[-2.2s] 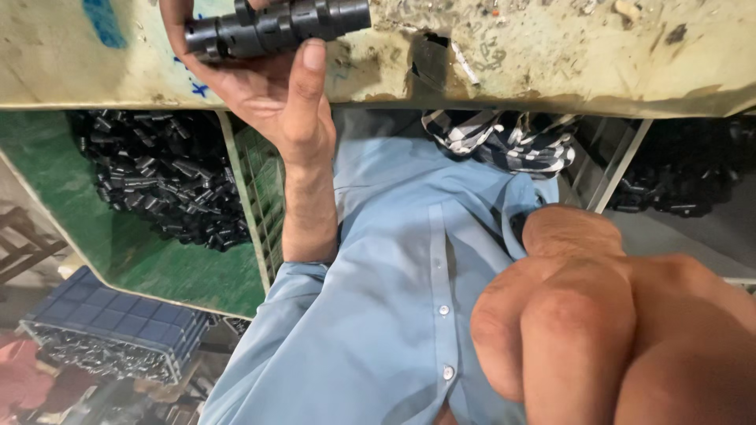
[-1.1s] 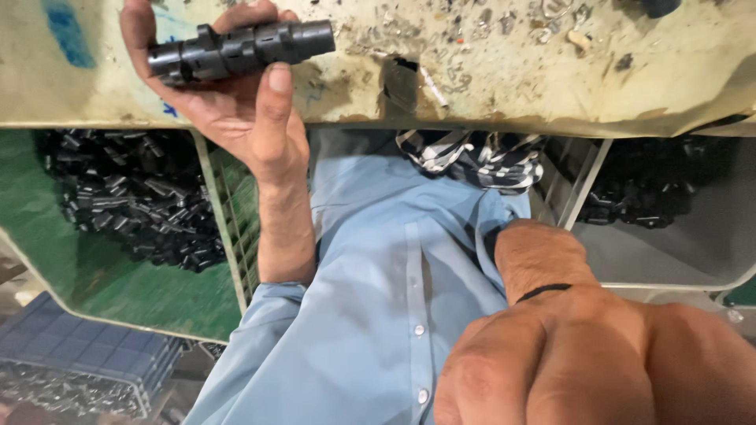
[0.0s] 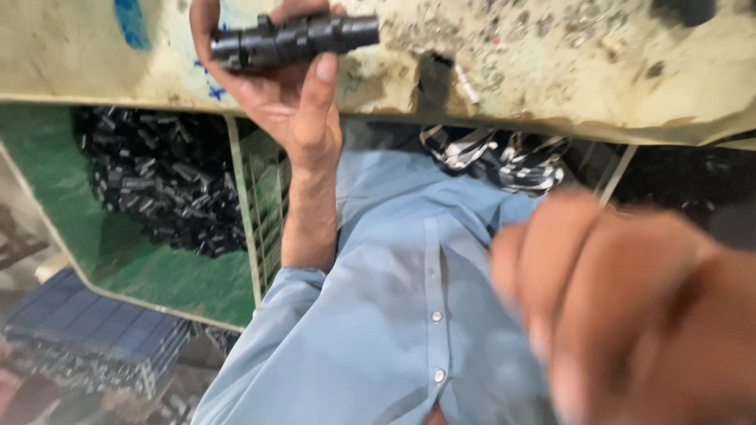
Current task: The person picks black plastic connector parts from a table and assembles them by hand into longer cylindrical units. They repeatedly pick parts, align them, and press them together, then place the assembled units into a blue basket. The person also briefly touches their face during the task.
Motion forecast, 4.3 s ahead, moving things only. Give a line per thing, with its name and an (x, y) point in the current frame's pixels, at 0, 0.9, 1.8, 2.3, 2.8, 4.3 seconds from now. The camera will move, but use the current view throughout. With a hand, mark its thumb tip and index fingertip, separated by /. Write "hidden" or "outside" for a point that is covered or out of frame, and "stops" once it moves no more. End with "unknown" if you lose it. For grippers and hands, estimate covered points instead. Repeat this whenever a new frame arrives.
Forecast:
black plastic connector stack: (293, 41) (367, 45) (378, 32) (358, 26) (332, 23) outside
left hand: (338, 62)/(212, 16) (401, 74)/outside (433, 77)/outside (397, 61)/outside (376, 54)/outside (411, 19)/outside
right hand: (564, 273)/(567, 270) (471, 83)/(515, 50) (485, 53)/outside outside outside outside

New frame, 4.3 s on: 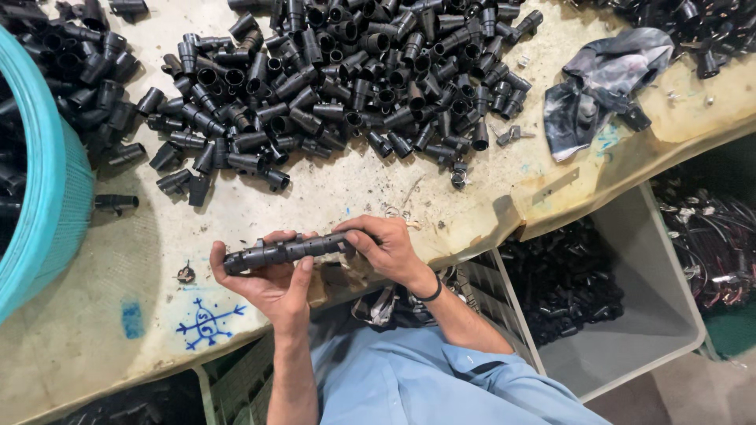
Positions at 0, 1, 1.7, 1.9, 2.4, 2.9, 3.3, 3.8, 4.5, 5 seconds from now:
left hand: (310, 256)/(221, 243) (311, 261)/(229, 240) (311, 258)/(233, 236) (310, 258)/(231, 236) (309, 256)/(230, 235) (310, 257)/(231, 235) (309, 258)/(231, 237) (308, 258)/(231, 237) (318, 250)/(231, 228) (313, 251)/(226, 229)

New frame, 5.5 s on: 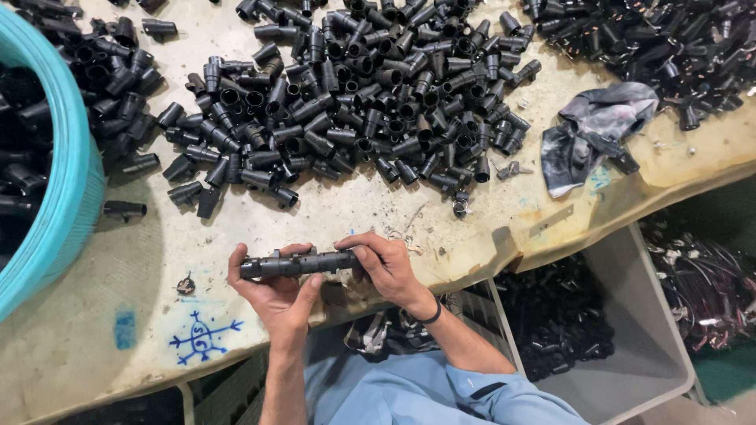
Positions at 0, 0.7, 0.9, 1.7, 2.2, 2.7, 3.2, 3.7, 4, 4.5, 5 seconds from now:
black plastic connector stack: (299, 264) (303, 260) (303, 260) (303, 262) (303, 264) (302, 263) (288, 298) outside outside hidden hidden
left hand: (320, 275)/(244, 246) (321, 272)/(247, 242) (322, 271)/(248, 242) (320, 274)/(247, 242) (319, 275)/(247, 245) (320, 276)/(247, 245) (312, 305)/(201, 292) (197, 420)/outside outside (224, 221)/(191, 193) (261, 249)/(254, 240)
right hand: (357, 246)/(342, 243) (359, 246)/(346, 242) (358, 247)/(346, 243) (358, 247)/(344, 243) (358, 250)/(344, 246) (358, 251)/(343, 247) (346, 296)/(331, 276) outside/(214, 398) (262, 400)/(237, 364) (278, 209)/(266, 192) (332, 246)/(339, 220)

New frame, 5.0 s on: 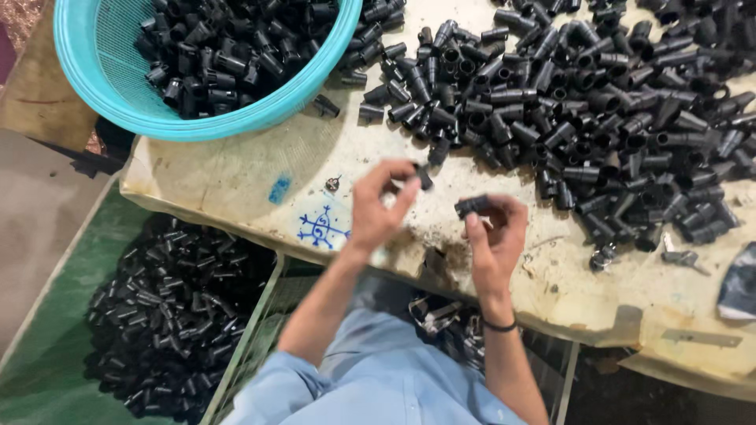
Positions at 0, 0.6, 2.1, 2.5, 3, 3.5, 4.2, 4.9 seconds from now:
black plastic connector stack: (422, 177) (447, 205) (430, 206) (429, 208) (441, 218) (454, 225) (437, 215) (435, 217)
black plastic connector part: hidden hidden hidden (476, 211) (469, 234) hidden hidden hidden
left hand: (414, 184)/(413, 174) (439, 211)/(442, 202) (434, 218)/(418, 204) (429, 219)/(416, 204) (435, 225)/(426, 210) (443, 231)/(437, 212) (446, 233)/(423, 203) (442, 234)/(420, 204)
right hand: (472, 215)/(491, 198) (477, 220)/(502, 198) (474, 175)/(492, 150) (472, 221)/(479, 200) (463, 238)/(470, 220) (471, 240)/(477, 239) (528, 205)/(549, 192) (490, 243)/(510, 225)

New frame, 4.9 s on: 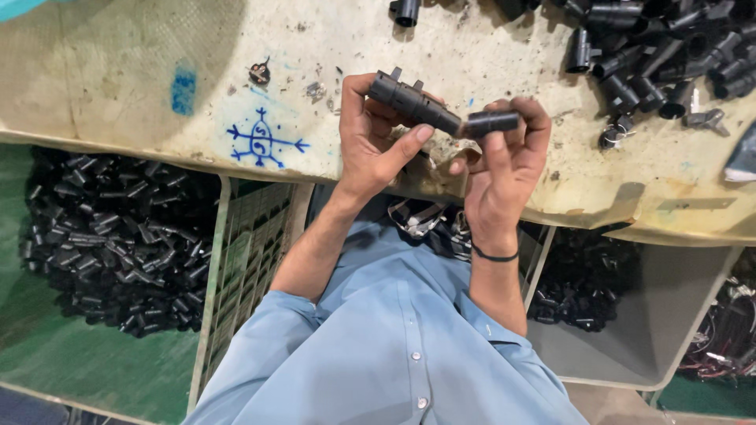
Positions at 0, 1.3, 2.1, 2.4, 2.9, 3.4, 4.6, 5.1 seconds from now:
black plastic connector stack: (415, 104) (403, 99) (412, 101) (425, 113) (420, 118) (309, 138) hidden hidden
left hand: (426, 128)/(392, 87) (424, 124)/(371, 81) (431, 124)/(383, 79) (441, 135)/(398, 84) (452, 151)/(396, 86) (343, 156)/(257, 126) unknown
right hand: (492, 135)/(518, 104) (532, 20)/outside (465, 142)/(485, 118) (484, 135)/(477, 120) (473, 156)/(500, 105) (476, 158)/(504, 99) unknown

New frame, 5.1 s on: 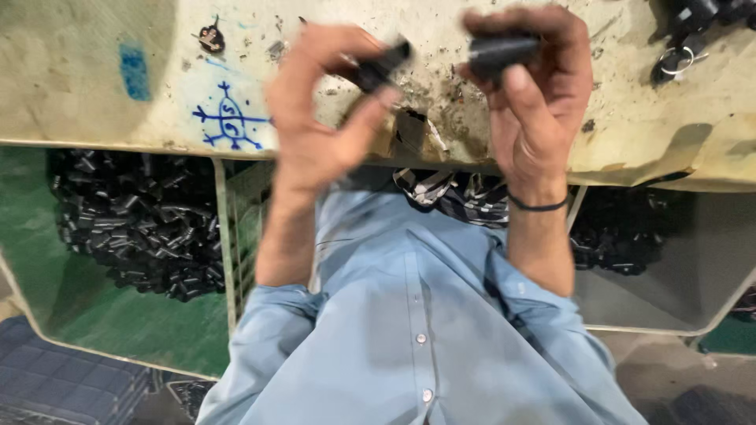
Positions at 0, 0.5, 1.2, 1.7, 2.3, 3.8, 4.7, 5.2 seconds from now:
black plastic connector stack: (384, 65) (433, 86) (381, 82) (371, 71) (402, 74) (391, 91) (402, 102) (378, 91)
black plastic connector part: (504, 53) (466, 82) hidden hidden hidden hidden hidden hidden
left hand: (379, 88)/(360, 51) (428, 109)/(424, 62) (390, 100)/(373, 48) (375, 88)/(354, 41) (403, 97)/(385, 59) (407, 113)/(366, 69) (430, 139)/(313, 18) (407, 119)/(285, 5)
right hand: (512, 73)/(530, 16) (471, 98)/(490, 62) (483, 42)/(502, 13) outside (451, 90)/(462, 61) (470, 112)/(493, 78) (485, 94)/(478, 128) outside

